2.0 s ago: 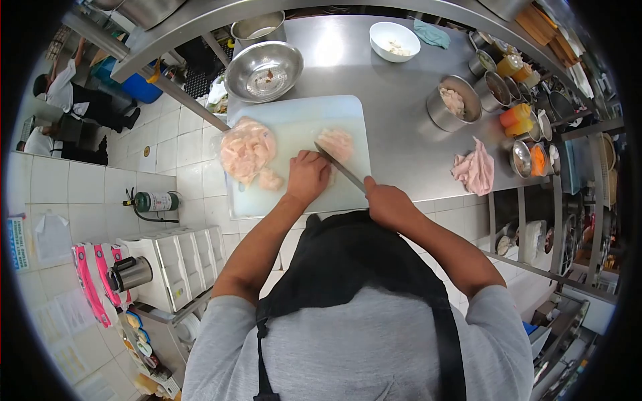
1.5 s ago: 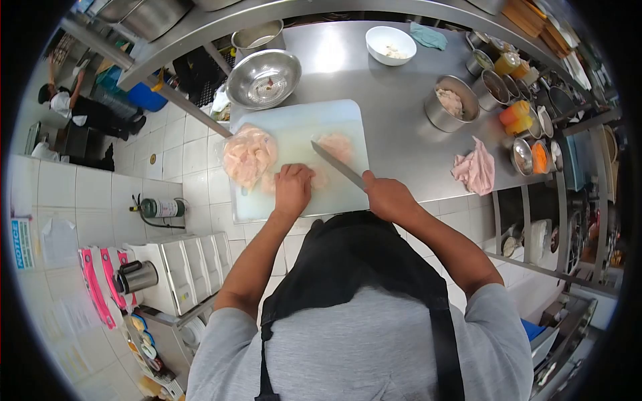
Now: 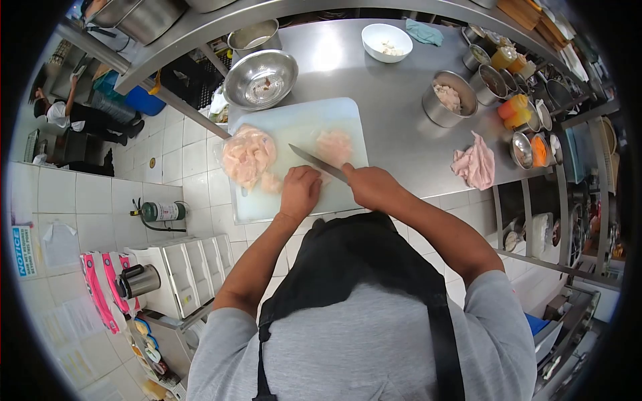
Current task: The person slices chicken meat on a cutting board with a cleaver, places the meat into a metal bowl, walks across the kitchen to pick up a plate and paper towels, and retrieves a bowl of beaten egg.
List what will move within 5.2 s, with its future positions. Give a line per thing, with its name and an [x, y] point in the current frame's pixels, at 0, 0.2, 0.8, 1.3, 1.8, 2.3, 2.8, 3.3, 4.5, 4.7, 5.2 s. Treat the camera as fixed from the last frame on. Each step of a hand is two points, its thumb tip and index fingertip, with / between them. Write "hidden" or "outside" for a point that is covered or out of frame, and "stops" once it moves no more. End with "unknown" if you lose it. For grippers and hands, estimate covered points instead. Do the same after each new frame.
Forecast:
steel cleaver: [321, 164] [331, 177] [324, 173] [340, 159] [361, 156] [365, 154] [403, 169] [401, 169] [363, 143] [356, 145] [350, 145]
sliced raw chicken portion: [327, 168] [326, 168] [326, 163] [327, 164] [330, 151] [331, 151] [333, 152] [338, 156] [329, 154] [333, 153] [335, 154]
left hand: [317, 180]/[318, 177] [311, 182]/[313, 179] [315, 182]/[314, 177] [316, 177]/[320, 162] [322, 149]/[321, 140] [323, 141]/[329, 139] [318, 168]/[330, 137] [347, 176]/[344, 143] [323, 147]/[319, 142] [328, 143]/[327, 140] [328, 146]/[329, 142]
right hand: [359, 184]/[354, 176] [374, 198]/[368, 191] [357, 195]/[359, 187] [366, 188]/[372, 181] [385, 173]/[376, 176] [381, 169]/[380, 170] [412, 187]/[409, 187] [409, 192]/[406, 186] [384, 171]/[387, 166] [385, 174]/[386, 169] [382, 174]/[380, 168]

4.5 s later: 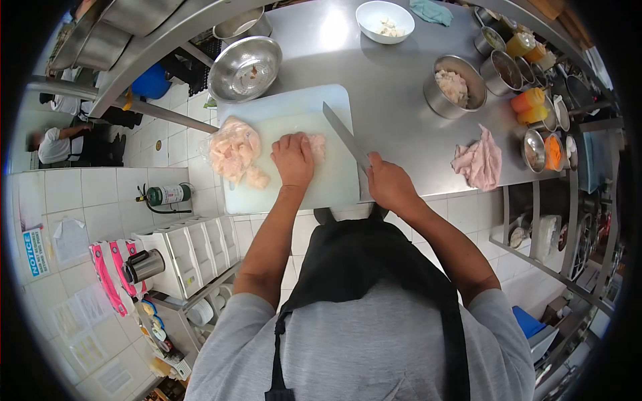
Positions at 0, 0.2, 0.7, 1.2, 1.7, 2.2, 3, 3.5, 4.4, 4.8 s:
steel cleaver: [348, 139] [337, 142] [331, 142] [330, 152] [319, 136] [324, 151] [338, 150] [331, 154] [323, 150] [319, 147]
left hand: [307, 142]/[303, 135] [311, 138]/[311, 133] [312, 141]/[313, 136] [315, 148]/[314, 138] [315, 149]/[315, 141] [314, 149]/[313, 141] [316, 150]/[309, 139] [313, 150]/[313, 143] [306, 149]/[308, 143] [307, 149]/[306, 144]
right hand: [369, 171]/[374, 165] [368, 176]/[371, 169] [365, 175]/[364, 168] [361, 192]/[362, 184] [352, 171]/[351, 161] [357, 187]/[357, 180] [367, 186]/[369, 177] [369, 190]/[366, 180] [358, 179]/[356, 169] [352, 180]/[351, 171]

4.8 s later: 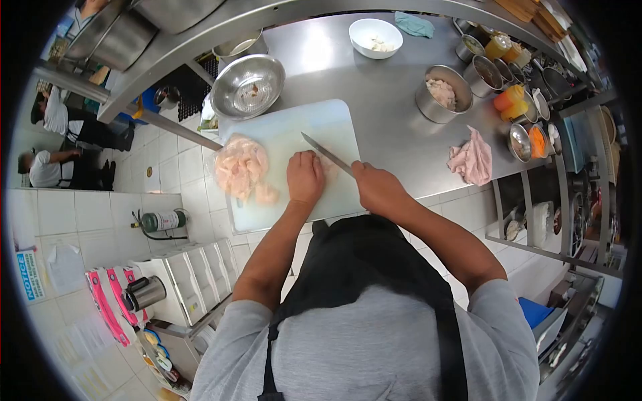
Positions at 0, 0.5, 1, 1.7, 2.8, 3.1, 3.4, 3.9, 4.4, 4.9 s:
steel cleaver: [330, 156] [330, 157] [328, 157] [319, 159] [314, 156] [317, 148] [325, 170] [326, 173] [302, 148] [321, 175]
left hand: [316, 160]/[314, 156] [315, 162]/[314, 157] [313, 162]/[311, 158] [315, 166]/[313, 160] [315, 167]/[313, 164] [310, 169]/[309, 166] stops
right hand: [364, 185]/[362, 177] [365, 185]/[361, 176] [363, 185]/[360, 177] [350, 187]/[347, 176] [341, 185]/[340, 172] [347, 175]/[342, 160] [363, 201]/[360, 192] [360, 204]/[358, 196] [331, 172]/[327, 159] [353, 203]/[351, 195]

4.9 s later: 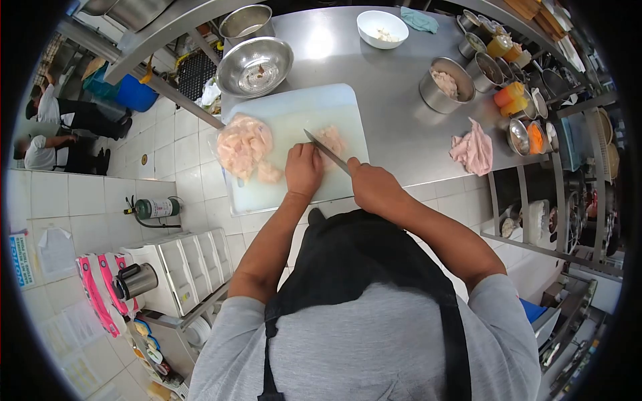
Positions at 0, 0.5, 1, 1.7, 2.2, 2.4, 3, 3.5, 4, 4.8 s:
steel cleaver: [329, 152] [323, 149] [324, 141] [313, 142] [315, 142] [323, 158] [310, 140] [310, 147] [317, 143] [304, 146]
left hand: [315, 151]/[314, 147] [318, 154]/[316, 149] [311, 153]/[308, 147] [314, 156]/[312, 149] [307, 157]/[306, 151] [311, 159]/[308, 154] [304, 163]/[303, 157] [313, 167]/[313, 161] [316, 168]/[312, 160] [318, 176]/[312, 164]
right hand: [361, 181]/[359, 174] [351, 177]/[351, 171] [357, 171]/[354, 160] [341, 172]/[340, 164] [348, 168]/[345, 157] [357, 186]/[353, 176] [344, 165]/[340, 152] [341, 178]/[338, 168] [351, 169]/[347, 158] [335, 173]/[332, 163]

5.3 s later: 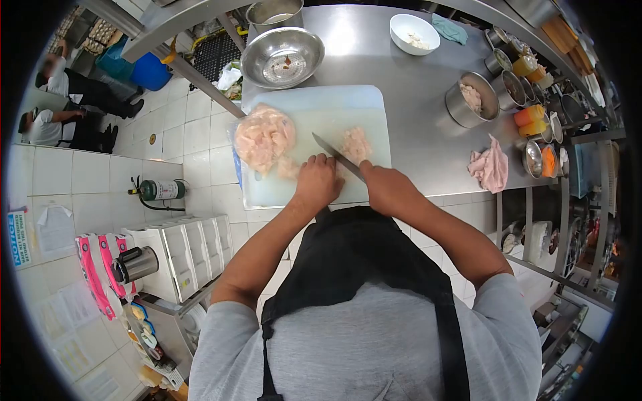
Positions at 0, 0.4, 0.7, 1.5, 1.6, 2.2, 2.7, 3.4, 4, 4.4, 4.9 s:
steel cleaver: [340, 158] [324, 139] [338, 154] [334, 160] [320, 146] [352, 151] [332, 128] [348, 154] [337, 147] [340, 148] [333, 147]
sliced raw chicken portion: [355, 146] [357, 140] [356, 145] [353, 148] [358, 143] [361, 145] [363, 133] [361, 144] [359, 144] stops
left hand: [338, 182]/[331, 163] [338, 182]/[334, 166] [338, 181]/[333, 165] [334, 179]/[329, 172] [336, 179]/[333, 170] [342, 167]/[335, 158] [345, 169]/[340, 164] [342, 169]/[341, 160] [340, 170]/[339, 163] [336, 174]/[334, 163] [333, 175]/[332, 168]
right hand: [376, 187]/[370, 175] [354, 167]/[351, 155] [370, 182]/[366, 172] [369, 190]/[363, 178] [354, 174]/[348, 163] [387, 182]/[383, 172] [359, 156]/[356, 146] [376, 185]/[373, 175] [366, 179]/[363, 169] [372, 179]/[366, 166] [366, 175]/[360, 162]

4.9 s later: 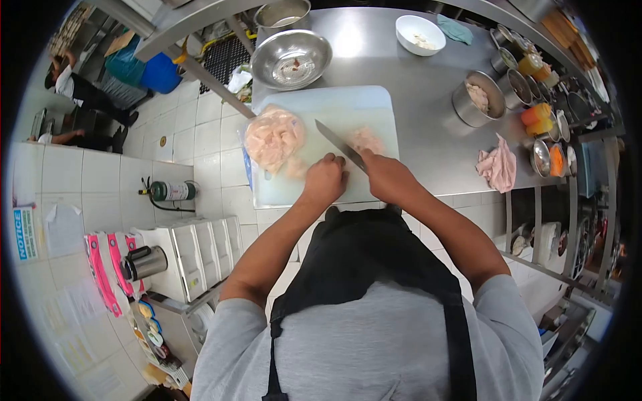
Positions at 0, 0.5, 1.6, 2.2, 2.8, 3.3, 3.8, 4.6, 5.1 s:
steel cleaver: [342, 146] [331, 147] [350, 130] [346, 138] [339, 145] [336, 138] [335, 125] [366, 119] [392, 123]
left hand: [342, 174]/[341, 167] [339, 175]/[339, 171] [319, 132]/[349, 132] [309, 132]/[339, 126] [287, 114]/[305, 113] [291, 120]/[303, 118] [312, 127]/[325, 122] [335, 133]/[353, 135] [362, 160]/[352, 147]
right hand: [374, 173]/[368, 161] [362, 174]/[359, 164] [368, 150]/[371, 150] [365, 155]/[367, 155] [360, 162]/[361, 161] [358, 158]/[358, 155] [353, 143]/[357, 143] [376, 135]/[378, 140] [401, 136]/[404, 140]

